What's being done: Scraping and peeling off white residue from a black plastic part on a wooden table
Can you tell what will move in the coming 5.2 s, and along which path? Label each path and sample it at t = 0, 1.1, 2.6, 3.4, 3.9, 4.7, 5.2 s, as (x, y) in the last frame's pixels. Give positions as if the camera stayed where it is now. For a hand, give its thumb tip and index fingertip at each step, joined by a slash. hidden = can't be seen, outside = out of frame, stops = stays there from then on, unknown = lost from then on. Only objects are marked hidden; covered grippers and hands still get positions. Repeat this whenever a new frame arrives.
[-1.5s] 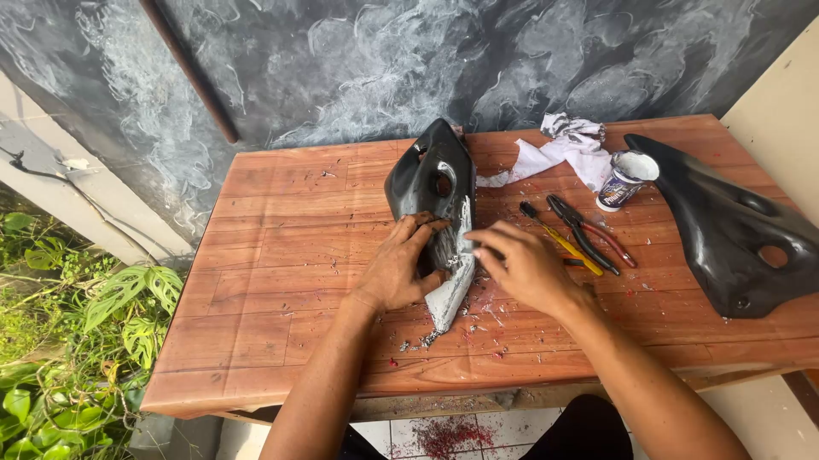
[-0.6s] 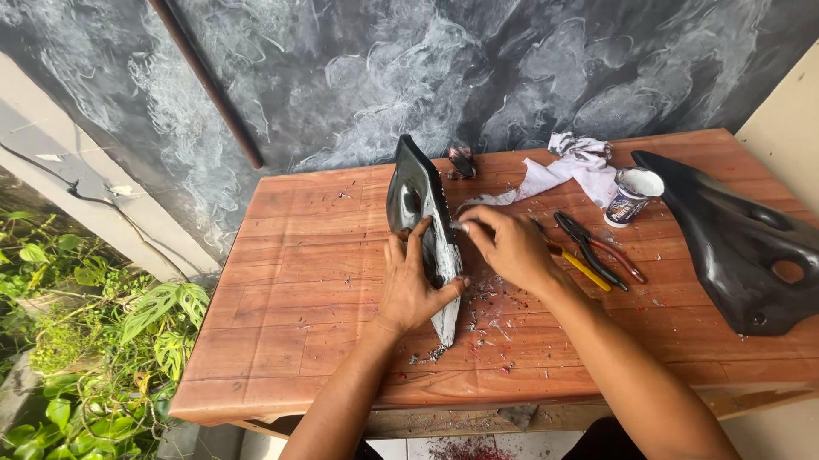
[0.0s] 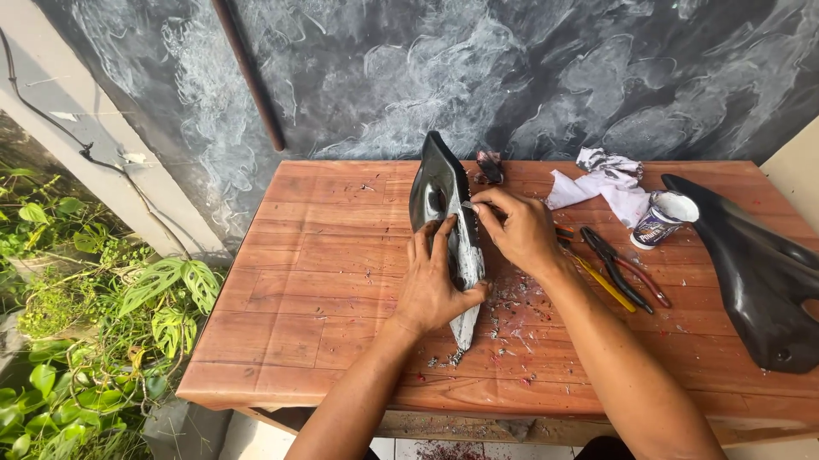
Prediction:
orange utility knife: (561, 235) (571, 229) (564, 229) (560, 229) (565, 230) (576, 243) (577, 245)
right hand: (485, 208)/(474, 202) (481, 218)/(469, 215) (484, 217)/(471, 211) (481, 214)/(469, 210) (486, 211)/(474, 206) (485, 244)/(475, 240) (485, 239)/(475, 232)

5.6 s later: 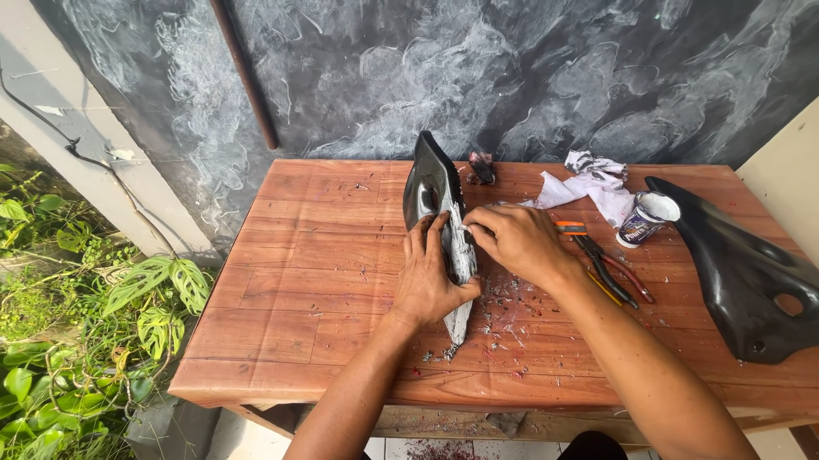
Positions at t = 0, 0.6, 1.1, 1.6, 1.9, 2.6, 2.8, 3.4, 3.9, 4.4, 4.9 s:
orange utility knife: (568, 227) (564, 216) (557, 218) (560, 222) (555, 230) (552, 229) (555, 240) (549, 221) (557, 241) (553, 223) (559, 249)
right hand: (478, 229)/(469, 224) (470, 223)/(465, 221) (472, 210)/(461, 205) (474, 215)/(463, 210) (478, 218)/(467, 212) (475, 214)/(463, 210) (477, 229)/(465, 226) (474, 205)/(464, 200) (481, 236)/(469, 232) (476, 205)/(466, 200) (484, 233)/(471, 230)

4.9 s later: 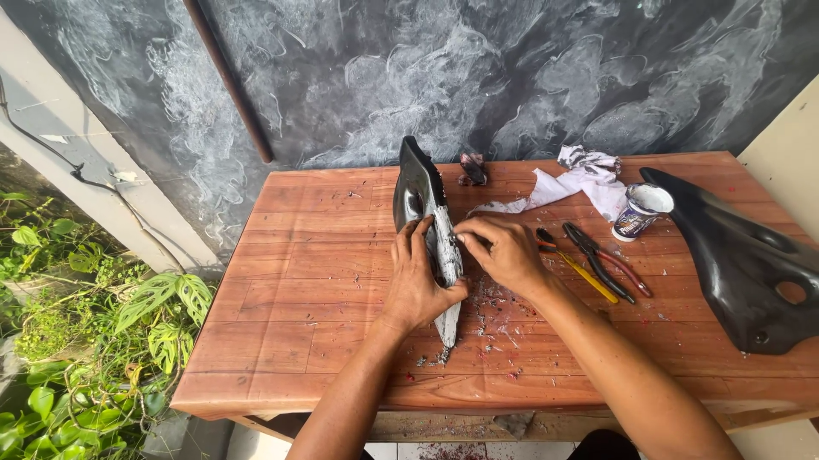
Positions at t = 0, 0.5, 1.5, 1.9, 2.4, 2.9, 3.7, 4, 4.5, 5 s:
orange utility knife: (545, 247) (543, 235) (552, 252) (548, 246) (551, 257) (549, 258) (534, 230) (529, 219) stops
right hand: (469, 234)/(457, 231) (465, 224)/(454, 222) (466, 248)/(455, 244) (465, 236)/(455, 230) (468, 254)/(457, 250) (468, 258)/(457, 252) (459, 207)/(449, 204) (453, 206)/(443, 204) (453, 207)/(442, 206) (456, 213)/(444, 212)

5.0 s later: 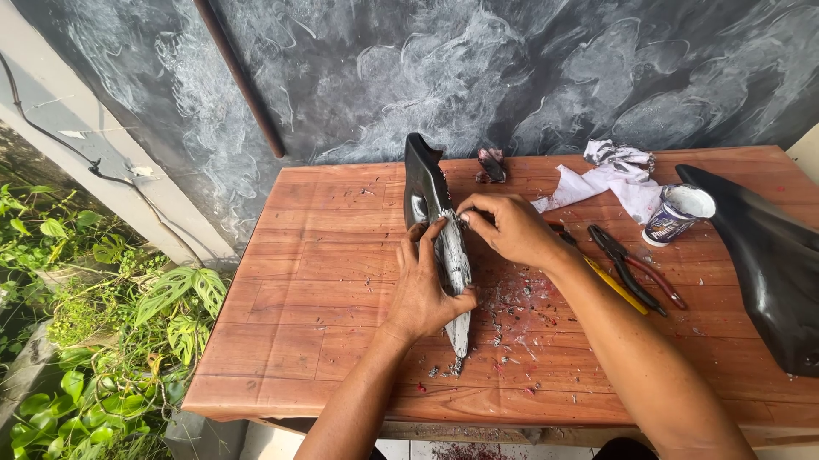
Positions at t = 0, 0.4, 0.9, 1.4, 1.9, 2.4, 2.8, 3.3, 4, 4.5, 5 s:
orange utility knife: (555, 227) (561, 230) (559, 225) (558, 226) (558, 237) (565, 245) (567, 257) (568, 253) (571, 257) stops
right hand: (472, 217)/(460, 216) (473, 222)/(462, 220) (470, 218)/(460, 215) (468, 217)/(458, 214) (472, 225)/(460, 219) (477, 236)/(465, 233) (477, 241)/(466, 233) stops

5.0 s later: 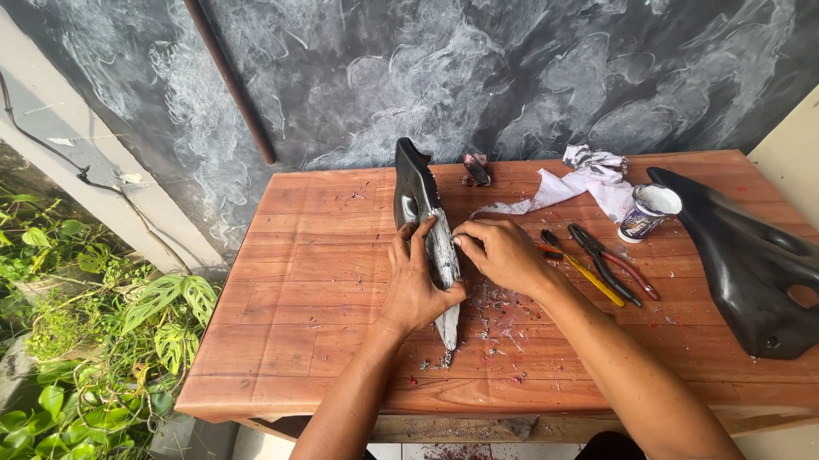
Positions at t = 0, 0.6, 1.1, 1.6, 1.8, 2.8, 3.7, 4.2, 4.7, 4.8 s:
black plastic fairing with white residue: (429, 226) (431, 226) (447, 234) (462, 238) (460, 238) (454, 240) (434, 243) stops
orange utility knife: (550, 253) (557, 270) hidden hidden hidden (548, 314) hidden hidden hidden hidden
left hand: (462, 287)/(434, 218) (462, 286)/(437, 215) (473, 306)/(459, 224) (483, 316)/(468, 231) (470, 317)/(457, 239) (455, 294)/(456, 247) (487, 324)/(472, 253) (496, 287)/(488, 282) (473, 301)/(466, 252) (446, 269)/(459, 246)
right hand: (464, 239)/(455, 232) (473, 259)/(463, 253) (474, 283)/(482, 261) (516, 261)/(503, 251) (516, 269)/(498, 254) (484, 265)/(488, 234) (520, 271)/(509, 264) (511, 272)/(508, 266) (495, 299)/(488, 271) (475, 323)/(466, 307)

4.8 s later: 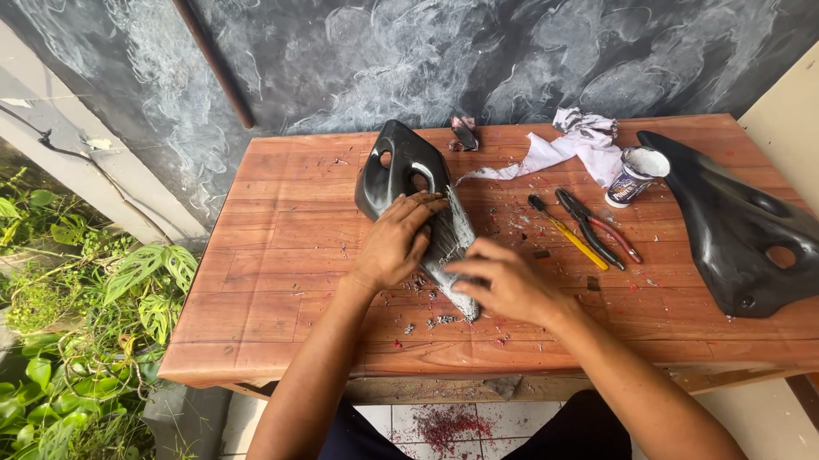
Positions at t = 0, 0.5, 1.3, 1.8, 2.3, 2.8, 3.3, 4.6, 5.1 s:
orange utility knife: hidden hidden (581, 253) (582, 253) (580, 263) (576, 230) (576, 226) (577, 256) (576, 222)
left hand: (429, 230)/(443, 206) (464, 275)/(458, 211) (469, 267)/(470, 224) (468, 263)/(470, 230) (469, 260)/(471, 231) (470, 264)/(445, 201) (469, 262)/(446, 199) (470, 250)/(446, 201) (469, 261)/(447, 200)
right hand: (459, 284)/(450, 269) (507, 245)/(487, 212) (491, 263)/(479, 254) (488, 258)/(480, 250) (490, 255)/(484, 248) (489, 251)/(482, 245) (487, 250)/(480, 245) (484, 249)/(478, 242) (491, 248)/(482, 246)

